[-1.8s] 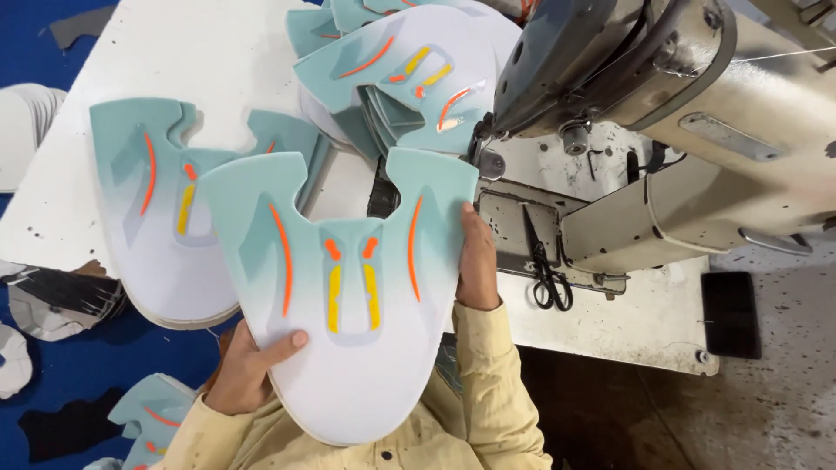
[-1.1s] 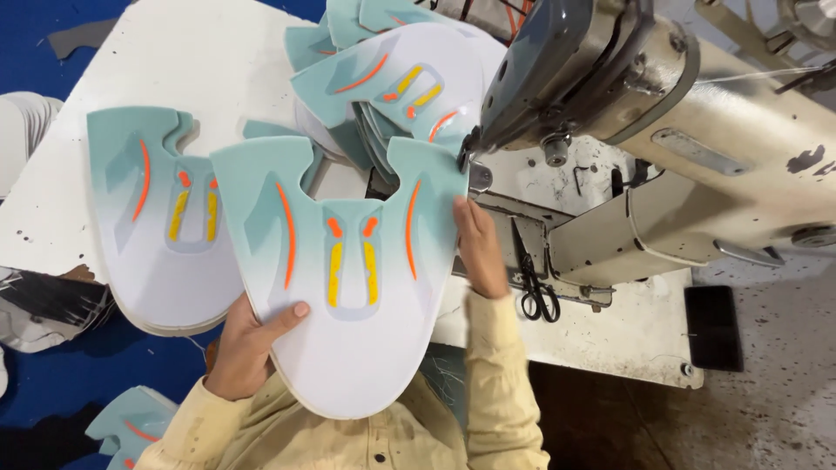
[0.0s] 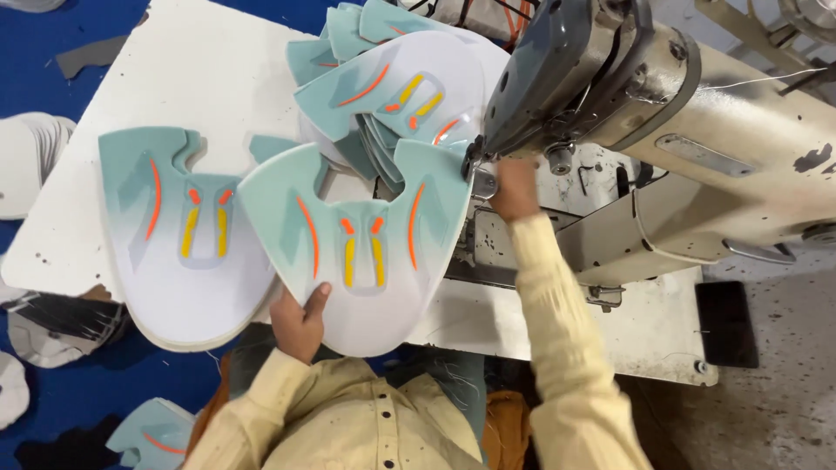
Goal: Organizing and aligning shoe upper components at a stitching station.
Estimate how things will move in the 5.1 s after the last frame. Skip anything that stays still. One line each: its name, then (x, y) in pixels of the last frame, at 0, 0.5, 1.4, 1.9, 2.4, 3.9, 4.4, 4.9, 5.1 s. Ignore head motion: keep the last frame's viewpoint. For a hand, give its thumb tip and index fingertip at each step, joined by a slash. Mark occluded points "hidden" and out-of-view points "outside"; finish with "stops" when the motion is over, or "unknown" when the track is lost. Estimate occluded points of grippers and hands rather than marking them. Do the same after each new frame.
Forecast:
teal and white shoe upper: (410, 99) (450, 63) (446, 95) stops
teal and white shoe upper: (363, 258) (365, 237) (367, 292) (358, 261) (367, 217) (366, 118) (344, 144) (356, 212) (364, 198)
left hand: (328, 286)/(313, 271) (327, 275)/(320, 274) (322, 331)/(319, 313) (311, 297)/(306, 274) (321, 250)/(311, 231) (342, 168)/(325, 145) (365, 236)/(364, 225) (315, 314)/(332, 253) (345, 305)/(337, 242)
right hand: (487, 152)/(484, 140) (496, 126)/(507, 105) (457, 248)/(442, 252) (458, 231)/(442, 239) (450, 235)/(431, 241) (454, 204)/(431, 216) (433, 219)/(419, 220) (448, 217)/(434, 206) (449, 216)/(433, 204)

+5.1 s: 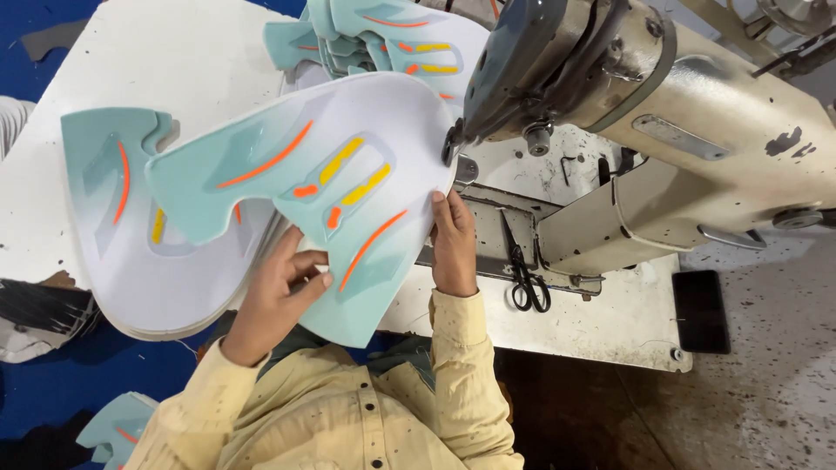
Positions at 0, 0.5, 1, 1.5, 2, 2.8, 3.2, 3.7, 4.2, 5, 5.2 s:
teal and white shoe upper: (353, 174) (366, 145) (372, 103) (374, 64) (381, 30) (378, 77) stops
teal and white shoe upper: (165, 245) (165, 245) (165, 245) (165, 245) (165, 245) (165, 245) (165, 222) (247, 300) (339, 283) (352, 241) (355, 243)
left hand: (333, 280)/(325, 217) (373, 260)/(336, 188) (383, 205)/(351, 145) (395, 158)/(363, 105) (402, 124)/(372, 67) (274, 215)/(217, 177) (145, 269)/(68, 264) (199, 356)/(170, 300) (310, 359)/(301, 311) (314, 300)/(308, 271) (314, 301)/(306, 269)
right hand: (438, 194)/(423, 182) (443, 193)/(424, 184) (436, 199)/(417, 204) (442, 190)/(417, 200) (670, 209)/(707, 194) (457, 273)/(444, 265) (391, 280)/(377, 274) (391, 263)/(361, 243) (444, 197)/(425, 198) (691, 215)/(718, 199) (648, 241)/(679, 229)

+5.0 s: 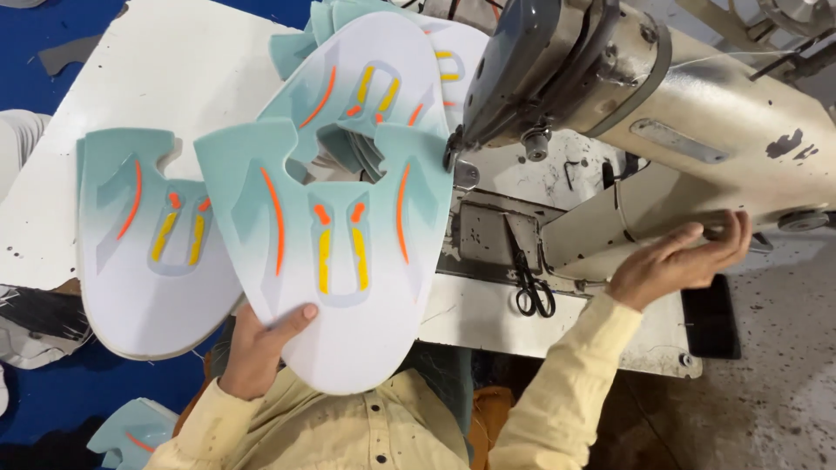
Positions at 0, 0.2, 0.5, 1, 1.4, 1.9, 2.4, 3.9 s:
teal and white shoe upper: (375, 89) (375, 89) (375, 89) (413, 63) (393, 88) outside (419, 65) (419, 65)
teal and white shoe upper: (342, 258) (342, 261) (343, 277) (350, 252) (350, 258) (346, 259) (341, 267) (366, 144)
left hand: (312, 312)/(306, 282) (312, 313)/(304, 280) (313, 326)/(308, 303) (327, 300)/(319, 287) (328, 302)/(315, 286) (326, 304)/(313, 291) (316, 313)/(306, 293) (335, 176)/(327, 161)
right hand: (691, 226)/(718, 210) (648, 251)/(679, 239) (663, 241)/(689, 227) (460, 150)/(452, 125) (475, 147)/(470, 141) (455, 112)/(446, 97) (449, 247)/(431, 250) (428, 220)/(411, 215)

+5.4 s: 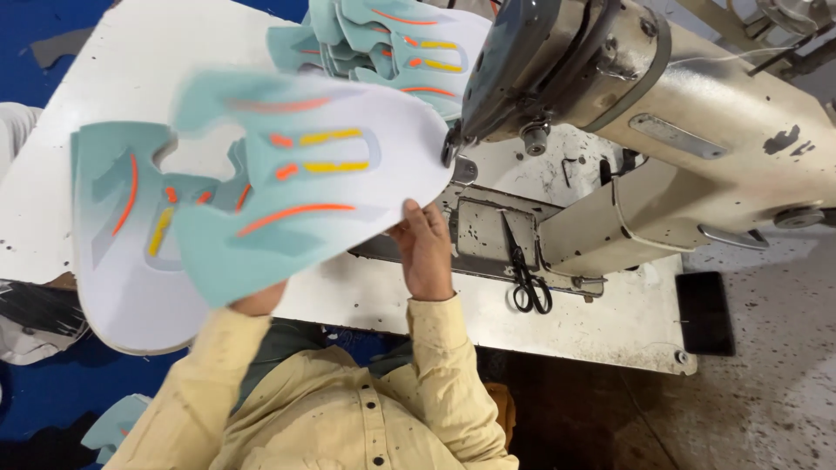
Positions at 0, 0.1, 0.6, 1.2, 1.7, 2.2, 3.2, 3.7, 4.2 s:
teal and white shoe upper: (327, 151) (331, 167) (359, 185) (365, 140) (374, 103) (380, 62) (383, 89) stops
teal and white shoe upper: (159, 238) (159, 238) (159, 238) (159, 238) (159, 238) (159, 238) (163, 271) (185, 239) (252, 305)
left hand: (306, 239)/(313, 221) (270, 248)/(288, 228) (355, 295)/(340, 240) (390, 236)/(368, 198) (398, 189)/(375, 146) (411, 143)/(390, 104) (149, 306)/(53, 307) (151, 265)/(79, 266) (171, 329)/(157, 288)
right hand: (412, 203)/(402, 199) (419, 201)/(409, 204) (444, 195)/(426, 191) (447, 195)/(427, 197) (440, 211)/(421, 208) (462, 193)/(447, 196) (467, 309)/(455, 302) (378, 321)/(363, 320) (404, 266)/(370, 247)

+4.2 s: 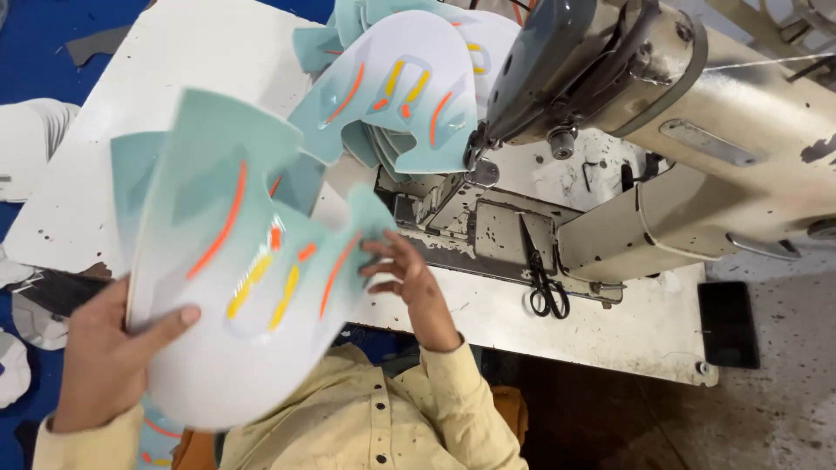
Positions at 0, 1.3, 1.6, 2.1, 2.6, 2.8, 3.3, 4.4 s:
teal and white shoe upper: (404, 84) (404, 84) (404, 84) (404, 84) (420, 63) outside outside (450, 38)
teal and white shoe upper: (265, 290) (348, 259) (349, 247) (356, 244) (366, 240) (366, 234) (365, 242) (355, 252)
left hand: (186, 314)/(174, 274) (306, 313)/(307, 283) (310, 296)/(311, 272) (326, 285)/(318, 274) (340, 275)/(332, 278) (340, 268)/(329, 269) (338, 283)/(331, 284) (313, 294)/(316, 277)
right hand: (415, 258)/(382, 240) (460, 190)/(447, 207) (690, 226)/(714, 209) (559, 183)/(575, 156) (475, 110)/(464, 101) (474, 75)/(466, 65) (449, 90)/(443, 73) (441, 243)/(427, 226)

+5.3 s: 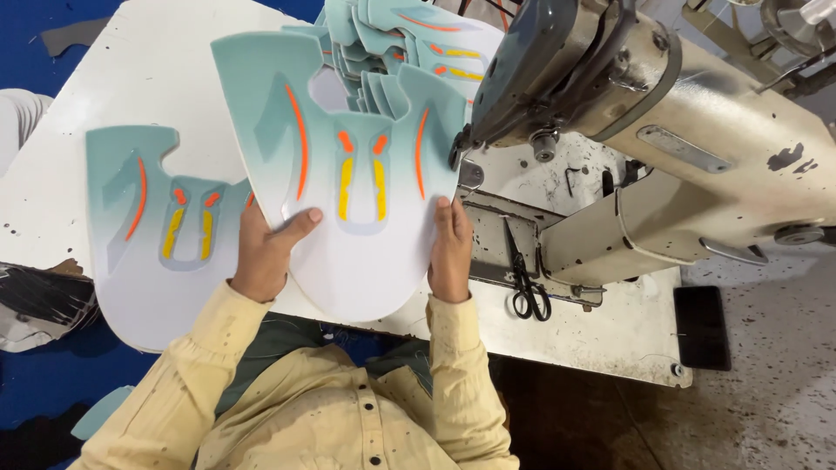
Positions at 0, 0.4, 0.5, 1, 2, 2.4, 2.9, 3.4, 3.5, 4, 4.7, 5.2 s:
teal and white shoe upper: (362, 188) (371, 152) (374, 141) (383, 102) (346, 122) (348, 186) (367, 160) (382, 114) (382, 107) (391, 66) (412, 43) (414, 81)
left hand: (319, 215)/(309, 186) (328, 178)/(323, 154) (332, 167)/(328, 146) (348, 131)/(339, 110) (341, 232)/(336, 210) (310, 298)/(320, 232) (370, 267)/(352, 208) (388, 215)/(367, 155) (391, 205)/(368, 145) (408, 159)/(383, 105) (424, 119)/(402, 65) (214, 239)/(139, 211)
right hand: (443, 204)/(426, 202) (431, 225)/(415, 216) (433, 216)/(415, 211) (442, 191)/(422, 194) (419, 205)/(408, 201) (440, 202)/(427, 190) (449, 196)/(430, 197) (444, 202)/(427, 201) (442, 205)/(426, 209) (450, 198)/(429, 202) (656, 251)/(690, 248) (487, 302)/(478, 292)

